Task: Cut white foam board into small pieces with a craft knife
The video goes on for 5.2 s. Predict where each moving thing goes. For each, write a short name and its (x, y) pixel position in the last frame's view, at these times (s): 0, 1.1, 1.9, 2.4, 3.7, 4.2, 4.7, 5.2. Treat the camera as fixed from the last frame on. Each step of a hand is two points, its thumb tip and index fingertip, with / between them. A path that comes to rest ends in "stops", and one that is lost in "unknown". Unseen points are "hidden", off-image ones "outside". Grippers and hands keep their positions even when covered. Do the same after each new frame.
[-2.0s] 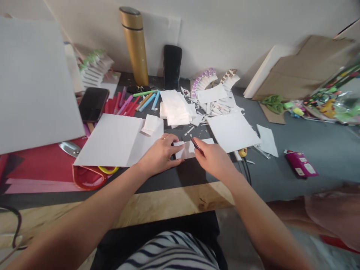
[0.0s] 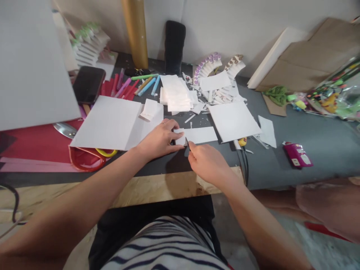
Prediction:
red craft knife: (188, 145) (189, 156) (187, 136) (187, 144) (203, 110) (168, 120) (189, 119) (195, 112)
small white foam board piece: (179, 137) (180, 138) (180, 137) (180, 137) (162, 121) (162, 120) (184, 112) (188, 115)
small white foam board piece: hidden hidden hidden hidden (158, 104) (138, 94) (145, 103) (150, 102)
left hand: (182, 145)/(183, 137) (182, 145)/(183, 138) (182, 143)/(184, 138) (182, 144)/(183, 138) (165, 109)/(155, 92) (149, 99)/(131, 78) (154, 108)/(149, 96) (178, 126)/(177, 102)
right hand: (192, 153)/(189, 145) (194, 169)/(190, 152) (190, 140)/(185, 132) (191, 151)/(187, 146) (199, 113)/(199, 117) (166, 129)/(169, 118) (179, 121)/(182, 124) (186, 121)/(191, 125)

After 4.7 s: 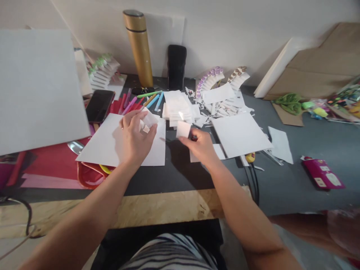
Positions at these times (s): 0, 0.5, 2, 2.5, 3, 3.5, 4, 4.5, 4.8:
red craft knife: (190, 135) (196, 129) (194, 140) (195, 145) (194, 146) (193, 147) (192, 145) (193, 146) (199, 138)
long white foam board strip: (207, 153) (207, 153) (197, 152) (194, 154) (189, 153) stops
small white foam board piece: (183, 130) (188, 134) (183, 152) stops
left hand: (155, 126)/(150, 115) (178, 143)/(177, 121) (182, 160)/(187, 143) (181, 161)/(186, 146) (175, 151)/(183, 143) (175, 150)/(183, 144) (182, 162)/(187, 149) (183, 161)/(187, 152) (183, 160)/(186, 152)
right hand: (180, 138)/(184, 139) (187, 138)/(192, 142) (190, 160)/(190, 137) (187, 160)/(186, 145) (187, 160)/(186, 147) (186, 161)/(184, 145) (187, 160)/(184, 145) (187, 160)/(184, 145) (201, 147)/(196, 144)

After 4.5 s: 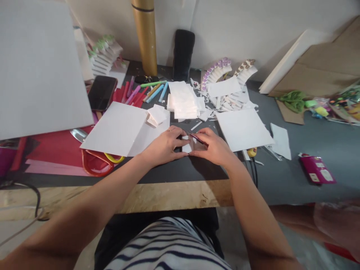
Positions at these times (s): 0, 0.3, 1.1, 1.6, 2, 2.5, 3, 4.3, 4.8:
red craft knife: (197, 139) (204, 131) (198, 146) (199, 151) (199, 153) (201, 164) (203, 172) (216, 156) (197, 127)
small white foam board piece: (187, 145) (188, 144) (188, 145) (187, 145) (187, 145) (187, 144) (188, 144) (187, 145) (183, 126)
left hand: (187, 153)/(191, 144) (187, 152)/(190, 145) (187, 152)/(191, 146) (187, 153)/(191, 145) (188, 152)/(191, 145) (188, 152)/(190, 146) (188, 153)/(189, 146) (187, 152)/(195, 131) (179, 129)/(175, 109)
right hand: (191, 152)/(189, 138) (206, 140)/(200, 137) (199, 149)/(193, 147) (197, 148)/(195, 151) (197, 150)/(195, 156) (198, 157)/(195, 159) (198, 163)/(193, 155) (210, 145)/(207, 140) (185, 126)/(192, 128)

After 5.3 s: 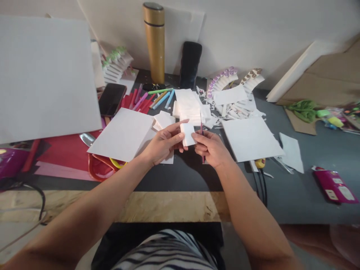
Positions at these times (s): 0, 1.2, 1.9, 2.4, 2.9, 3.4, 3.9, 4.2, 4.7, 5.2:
red craft knife: (202, 137) (206, 131) (211, 129) (211, 129) (210, 131) (207, 134) (199, 136) (199, 137) (209, 134) (199, 139)
small white foam board piece: (188, 134) (187, 132) (189, 133) (190, 134) (190, 136) (189, 140) (189, 154) stops
left hand: (186, 134)/(191, 124) (180, 131)/(181, 120) (182, 133)/(182, 123) (183, 133)/(182, 128) (188, 137)/(182, 135) (189, 141)/(186, 138) (188, 164)/(186, 156) (187, 161)/(188, 156) (186, 159)/(190, 151) (189, 162)/(191, 152)
right hand: (192, 135)/(198, 137) (194, 136)/(197, 135) (197, 134)/(197, 127) (198, 132)/(198, 127) (197, 133)/(197, 135) (194, 140)/(195, 139) (193, 148)/(196, 149) (192, 149)/(195, 149) (197, 143)/(204, 145) (192, 151)/(200, 152)

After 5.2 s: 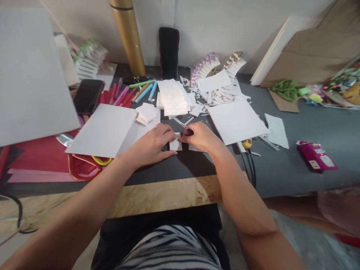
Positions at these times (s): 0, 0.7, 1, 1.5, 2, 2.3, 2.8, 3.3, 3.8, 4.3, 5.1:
red craft knife: (184, 127) (206, 119) (194, 135) (184, 137) (182, 140) (181, 142) (182, 147) (184, 152) (184, 158) (184, 159) (187, 113)
small white foam board piece: (175, 143) (176, 142) (176, 142) (175, 143) (175, 143) (175, 143) (174, 142) (175, 143) (175, 143) (175, 143) (170, 133)
left hand: (176, 151)/(177, 141) (177, 150)/(177, 141) (177, 149)/(179, 140) (176, 149)/(179, 140) (176, 148)/(178, 142) (175, 149)/(178, 141) (176, 149)/(178, 141) (177, 150)/(178, 141) (177, 150)/(178, 141) (177, 150)/(178, 141) (172, 142)/(170, 112)
right hand: (179, 140)/(186, 140) (205, 127)/(208, 136) (195, 141)/(193, 146) (188, 143)/(182, 149) (186, 146)/(182, 149) (186, 147)/(182, 149) (187, 151)/(183, 153) (188, 156)/(183, 156) (190, 164)/(186, 159) (191, 170)/(187, 164) (183, 105)/(183, 115)

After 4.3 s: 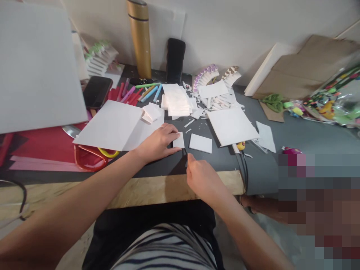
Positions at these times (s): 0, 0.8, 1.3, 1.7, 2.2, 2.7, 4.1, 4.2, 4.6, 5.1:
red craft knife: (186, 156) (192, 114) (184, 112) (188, 111) (187, 112) (187, 113) (187, 115) (187, 115) (180, 114) (171, 122)
small white foam board piece: (178, 141) (176, 130) (177, 126) (176, 126) (177, 127) (178, 129) (177, 131) (177, 128) (159, 126) (164, 126)
left hand: (180, 147)/(181, 139) (176, 139)/(178, 111) (177, 137)/(174, 108) (175, 136)/(175, 110) (176, 139)/(176, 117) (176, 139)/(179, 120) (178, 139)/(183, 123) (174, 134)/(181, 124) (164, 125)/(160, 130) (163, 128)/(159, 134)
right hand: (192, 166)/(188, 161) (189, 106)/(188, 116) (180, 121)/(185, 126) (181, 120)/(186, 124) (181, 123)/(185, 126) (181, 123)/(186, 127) (182, 125)/(187, 129) (181, 125)/(185, 129) (180, 118)/(178, 129) (173, 129)/(181, 139)

